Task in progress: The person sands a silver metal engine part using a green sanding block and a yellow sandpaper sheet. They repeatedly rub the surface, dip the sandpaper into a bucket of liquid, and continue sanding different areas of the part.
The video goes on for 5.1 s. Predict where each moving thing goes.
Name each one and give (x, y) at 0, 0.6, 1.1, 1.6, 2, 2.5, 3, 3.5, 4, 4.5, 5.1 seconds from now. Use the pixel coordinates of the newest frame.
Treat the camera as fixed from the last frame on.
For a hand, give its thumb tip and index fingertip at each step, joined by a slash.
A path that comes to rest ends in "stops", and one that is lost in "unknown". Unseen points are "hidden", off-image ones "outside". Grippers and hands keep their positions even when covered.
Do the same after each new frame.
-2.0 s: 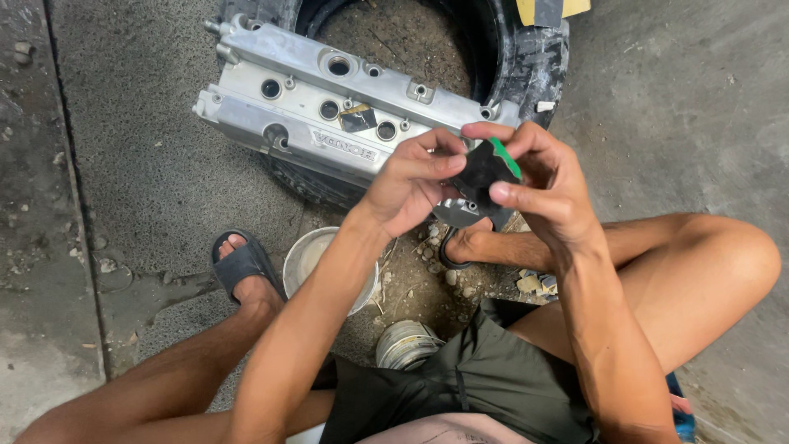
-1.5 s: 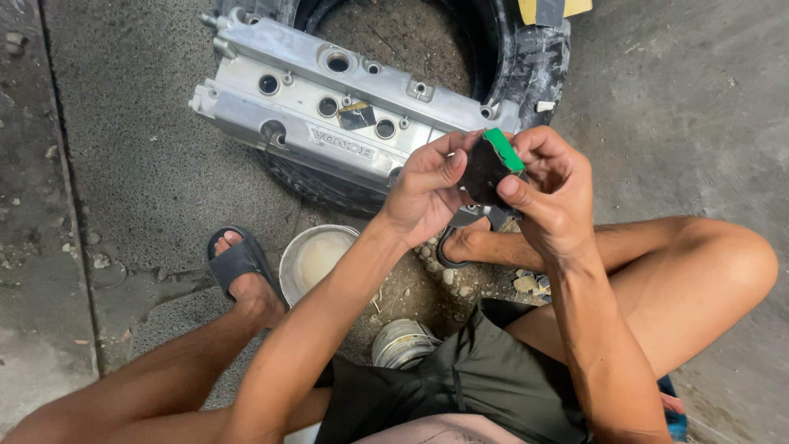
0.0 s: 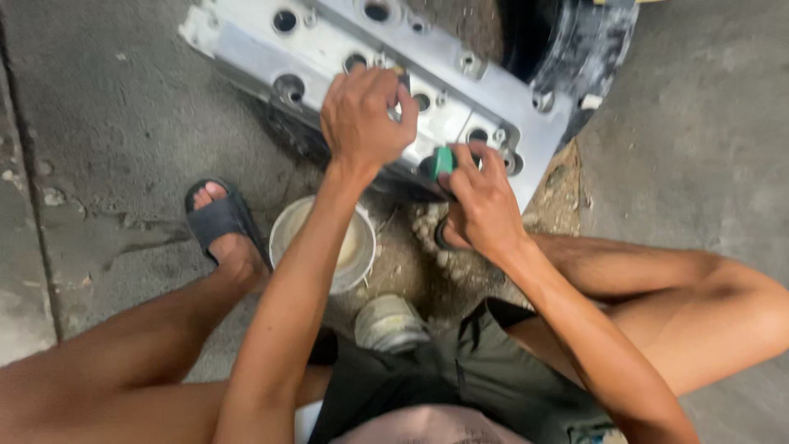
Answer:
green sanding block: (445, 163) (454, 162) (457, 171) (442, 154) (422, 147) (424, 140) (422, 151) (431, 137) (428, 148) (418, 141) (425, 142)
black and yellow sandpaper strip: (449, 181) (450, 177) (448, 178) (431, 156) (427, 158) (429, 154) (439, 145) (424, 150) (423, 158) stops
left hand: (403, 86)/(393, 99) (400, 84)/(392, 96) (402, 86)/(393, 99) (355, 67)/(345, 74) (351, 70)/(341, 73) (348, 71)/(339, 76) (350, 70)/(341, 75) (347, 71)/(337, 76) (347, 72)/(339, 77) stops
right hand: (458, 209)/(455, 185) (457, 221)/(465, 184) (461, 198)/(473, 186) (455, 185)/(449, 163) (448, 191)/(446, 161) (436, 184)/(444, 157) (436, 188)/(432, 165) (440, 176)/(450, 159) (437, 164)/(443, 163) (441, 185)/(437, 164) (435, 198)/(437, 170)

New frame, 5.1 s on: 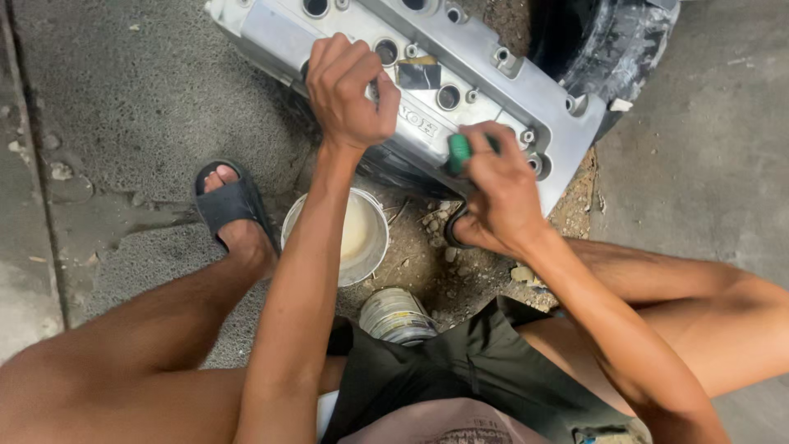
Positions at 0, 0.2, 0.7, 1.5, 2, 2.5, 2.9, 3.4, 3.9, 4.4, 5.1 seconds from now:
green sanding block: (461, 149) (464, 152) (446, 167) (439, 165) (440, 169) (455, 151) (450, 143) (470, 139) (441, 121) (408, 104) (361, 79)
black and yellow sandpaper strip: (456, 166) (459, 168) (453, 184) hidden hidden (459, 168) (455, 161) (482, 160) (460, 145) (429, 128) (380, 101)
left hand: (384, 74)/(373, 81) (385, 76)/(375, 83) (385, 76)/(375, 82) (386, 75)/(375, 80) (385, 75)/(376, 79) (386, 75)/(375, 78) (387, 72)/(374, 77) (383, 72)/(371, 77) (384, 70)/(372, 76) (318, 31)/(328, 19) (306, 28)/(314, 24)
right hand: (466, 207)/(473, 180) (459, 205)/(464, 175) (464, 203)/(450, 167) (473, 204)/(467, 182) (475, 215)/(463, 190) (478, 175)/(476, 163) (469, 174)/(472, 164) (498, 170)/(482, 144) (471, 152)/(441, 100) (436, 133)/(408, 78) (394, 114)/(361, 58)

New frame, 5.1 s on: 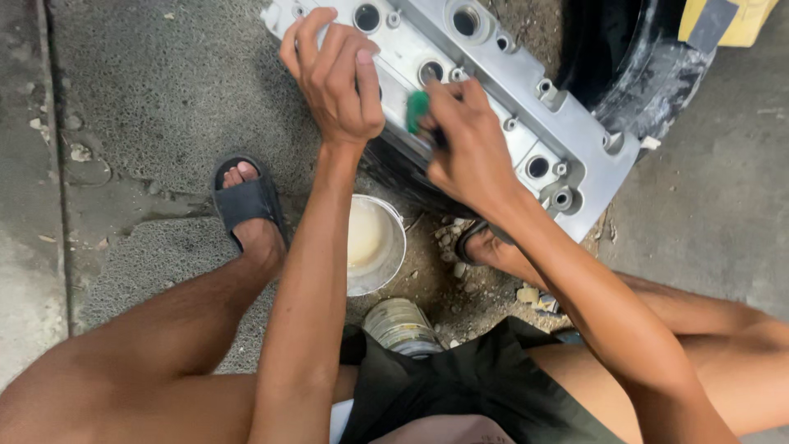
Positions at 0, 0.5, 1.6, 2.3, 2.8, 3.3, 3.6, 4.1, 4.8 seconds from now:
green sanding block: (419, 111) (438, 128) (429, 113) (421, 116) (418, 113) (413, 110) (429, 115) (438, 124) (412, 111)
black and yellow sandpaper strip: (435, 134) (455, 152) (430, 138) (425, 144) (422, 142) (421, 138) (434, 141) (445, 152) (420, 132)
right hand: (446, 147)/(423, 92) (465, 162)/(439, 112) (429, 142)/(429, 120) (434, 168)/(425, 134) (433, 160)/(425, 131) (427, 146)/(424, 125) (433, 146)/(427, 122) (444, 155)/(437, 133) (424, 137)/(426, 122)

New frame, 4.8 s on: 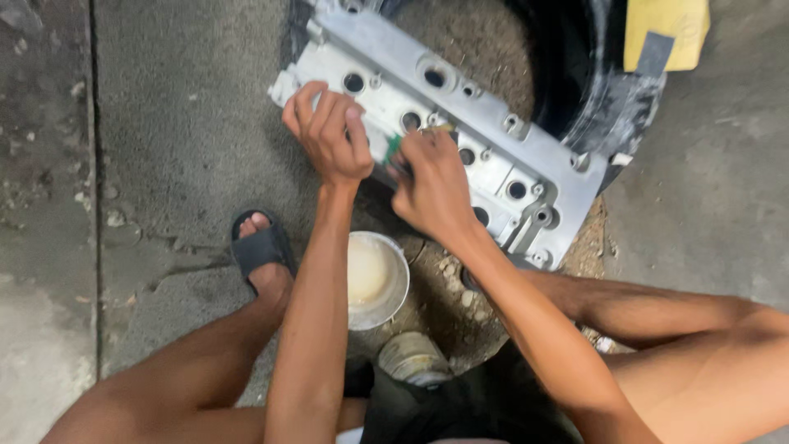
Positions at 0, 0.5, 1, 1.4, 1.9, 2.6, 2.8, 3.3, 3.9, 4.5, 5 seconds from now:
green sanding block: (393, 150) (400, 152) (385, 141) (524, 172) (658, 135) (688, 121) (700, 126) (699, 127) (686, 113) (643, 149) (643, 216)
black and yellow sandpaper strip: (402, 166) (407, 171) (392, 159) (542, 188) (678, 153) (712, 139) (724, 142) (724, 148) (714, 136) (663, 158) (652, 215)
left hand: (355, 110)/(360, 111) (358, 113)/(365, 114) (356, 112)/(362, 112) (386, 148)/(386, 121) (401, 184)/(413, 149) (420, 184)/(435, 150) (372, 154)/(370, 117) (514, 235)/(520, 206) (387, 120)/(392, 103) (537, 194)/(549, 177) (649, 247)/(633, 210)
right hand: (406, 171)/(405, 158) (416, 174)/(414, 162) (395, 162)/(398, 152) (541, 194)/(529, 183) (661, 161)/(679, 147) (684, 150)/(713, 135) (693, 150)/(724, 137) (693, 154)/(718, 130) (675, 143)/(705, 119) (663, 137)/(650, 151) (664, 183)/(643, 197)

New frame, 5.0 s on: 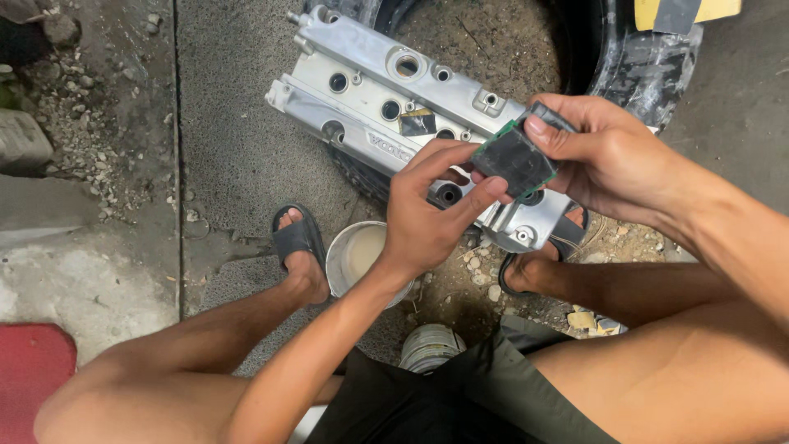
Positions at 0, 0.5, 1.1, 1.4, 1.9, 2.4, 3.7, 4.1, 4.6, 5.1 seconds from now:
green sanding block: (509, 158) (493, 204) (514, 228) (522, 185) (511, 187) (512, 177) (518, 135) (479, 157) (493, 170) (494, 163)
black and yellow sandpaper strip: (518, 157) (505, 218) (500, 235) (507, 204) (504, 204) (489, 194) (448, 158) (436, 158) (470, 127) (465, 117)
left hand: (502, 186)/(493, 152) (490, 230)/(485, 198) (489, 245)/(503, 213) (485, 192)/(482, 176) (483, 196)/(484, 180) (460, 178)/(460, 162) (419, 173)/(429, 138) (440, 165)/(436, 165) (463, 192)/(470, 181) (475, 204)/(470, 153)
right hand: (531, 123)/(520, 141) (518, 204)/(526, 209) (514, 253)/(528, 245) (518, 188)/(518, 197) (518, 208)/(528, 201) (528, 201)/(540, 185) (521, 181)/(551, 156) (478, 202)/(496, 188) (474, 235)/(514, 188) (494, 218)/(518, 179)

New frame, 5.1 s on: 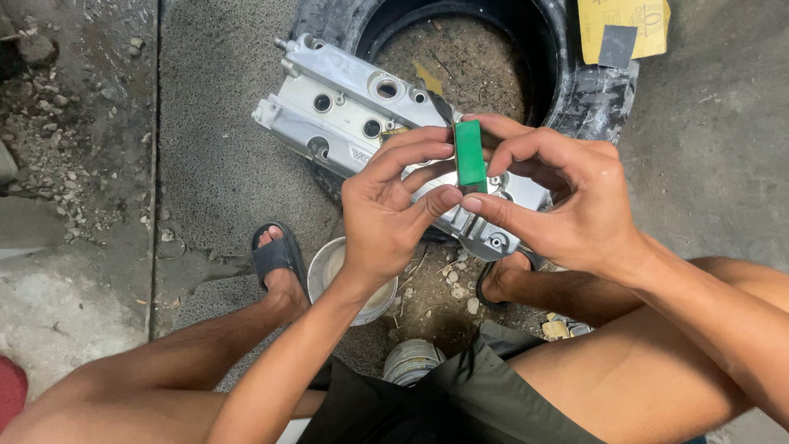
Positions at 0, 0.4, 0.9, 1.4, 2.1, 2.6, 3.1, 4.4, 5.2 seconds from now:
green sanding block: (470, 155) (466, 155) (462, 151) (464, 153) (462, 162) (459, 162) (498, 141) (461, 152) (454, 170)
black and yellow sandpaper strip: (445, 117) (446, 113) (451, 114) (462, 102) (487, 101) (475, 102) (458, 112) (463, 92) (470, 135)
left hand: (455, 191)/(449, 148) (454, 190)/(451, 154) (453, 194)/(427, 145) (456, 198)/(448, 137) (459, 201)/(447, 124) (442, 195)/(439, 120) (432, 186)/(445, 126) (449, 187)/(446, 145) (451, 200)/(428, 144)
right hand: (472, 202)/(490, 167) (476, 198)/(487, 167) (474, 195)/(481, 167) (470, 195)/(486, 160) (470, 206)/(487, 176) (457, 214)/(472, 129) (507, 154)/(491, 110) (469, 196)/(479, 144) (456, 228)/(474, 167)

